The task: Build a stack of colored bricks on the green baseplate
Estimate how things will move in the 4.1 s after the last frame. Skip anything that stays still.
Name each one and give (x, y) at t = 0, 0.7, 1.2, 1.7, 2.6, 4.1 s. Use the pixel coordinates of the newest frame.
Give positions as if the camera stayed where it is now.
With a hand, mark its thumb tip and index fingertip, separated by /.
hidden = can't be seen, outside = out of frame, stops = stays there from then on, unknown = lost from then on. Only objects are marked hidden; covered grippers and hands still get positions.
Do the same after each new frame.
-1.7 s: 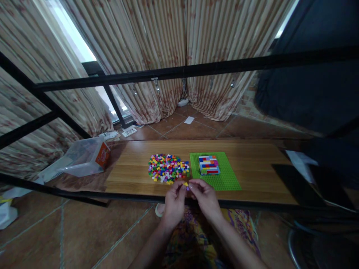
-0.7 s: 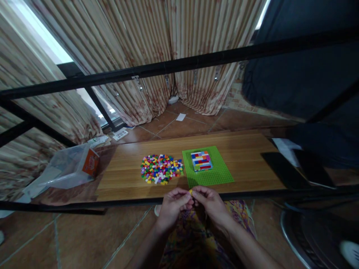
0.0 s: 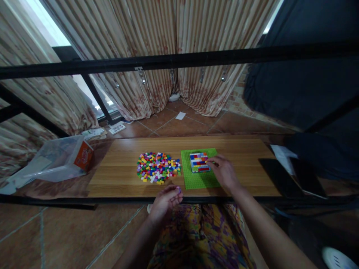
purple brick: (179, 191) (175, 187) (174, 182) (173, 180) hidden hidden
small toy brick: hidden hidden hidden hidden (168, 176) (200, 161)
left hand: (181, 190)/(177, 188) (178, 186)/(175, 185) (177, 181)/(174, 181) (174, 180)/(173, 178) (171, 198)/(169, 194) (136, 175)/(134, 173)
right hand: (208, 162)/(206, 163) (204, 160)/(205, 161) (202, 159)/(206, 160) (204, 160)/(205, 161) (170, 174)/(168, 175) (202, 162)/(199, 162)

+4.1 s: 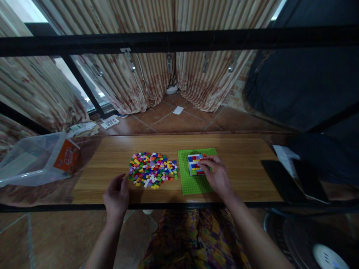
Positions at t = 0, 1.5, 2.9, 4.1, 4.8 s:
small colored brick: hidden hidden (160, 179) (195, 164) (201, 162)
right hand: (201, 165)/(198, 165) (200, 161)/(205, 155) (161, 179)/(160, 178) (197, 165)/(196, 165) (203, 163)/(203, 160)

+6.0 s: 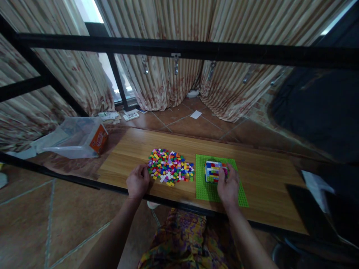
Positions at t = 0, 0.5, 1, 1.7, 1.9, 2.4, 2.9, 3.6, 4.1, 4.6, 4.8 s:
small dark brick: hidden hidden (190, 179) (226, 183) (233, 180) (227, 176) (226, 176) (226, 178) hidden hidden hidden
right hand: (222, 170)/(225, 164) (195, 176)/(193, 174) (192, 182)/(188, 178) (227, 183)/(228, 180) (232, 180)/(233, 179) (228, 176)/(229, 178) (227, 177)/(226, 178) (227, 177)/(226, 179) (240, 183)/(237, 181) (197, 181)/(192, 178) (194, 176)/(191, 172)

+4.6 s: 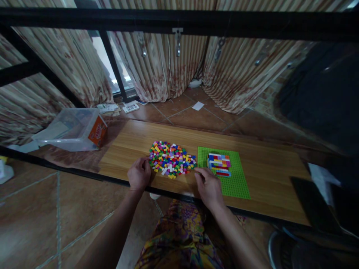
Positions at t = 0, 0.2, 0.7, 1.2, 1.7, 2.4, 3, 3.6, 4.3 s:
small yellow brick: hidden (194, 165) (196, 169) (230, 172) (226, 166) (227, 165) hidden hidden hidden
small pale brick: hidden hidden hidden hidden hidden hidden hidden (189, 167) (217, 173)
right hand: (198, 173)/(193, 170) (196, 168)/(193, 164) (197, 170)/(195, 169) (232, 174)/(228, 171) (227, 169)/(227, 166) (229, 168)/(227, 164) (220, 175)/(218, 171) (190, 168)/(187, 168) (218, 176)/(215, 174)

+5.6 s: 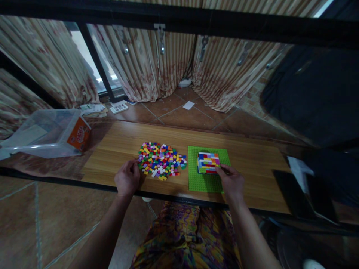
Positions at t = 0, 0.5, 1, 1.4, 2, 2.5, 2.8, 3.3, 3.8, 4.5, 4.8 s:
small plastic brick: hidden hidden hidden hidden hidden hidden (174, 170) (176, 171) (198, 171) (215, 165) (213, 164)
right hand: (216, 166)/(218, 165) (219, 167)/(221, 165) (203, 179)/(201, 176) (178, 175)/(173, 174) (175, 174)/(172, 177) (177, 173)/(173, 174) (177, 172)/(174, 170) (183, 174)/(177, 169) (201, 174)/(197, 172) (217, 168)/(214, 164) (215, 166)/(214, 163)

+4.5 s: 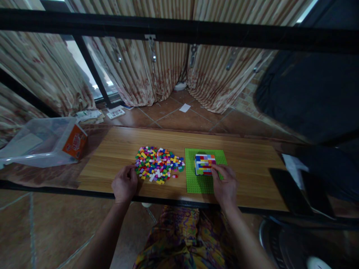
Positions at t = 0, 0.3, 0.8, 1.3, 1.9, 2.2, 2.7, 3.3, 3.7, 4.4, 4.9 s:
pink brick: (174, 176) (174, 176) (174, 176) (174, 176) (174, 176) (174, 176) (174, 173) (209, 171) (213, 168) stops
right hand: (213, 169)/(210, 166) (212, 167)/(211, 164) (213, 167)/(212, 163) (218, 169)/(218, 165) (175, 176)/(173, 178) (177, 177)/(174, 181) (176, 175)/(172, 175) (210, 173)/(208, 169) (215, 170)/(214, 169) (216, 169)/(216, 167) (214, 167)/(216, 163)

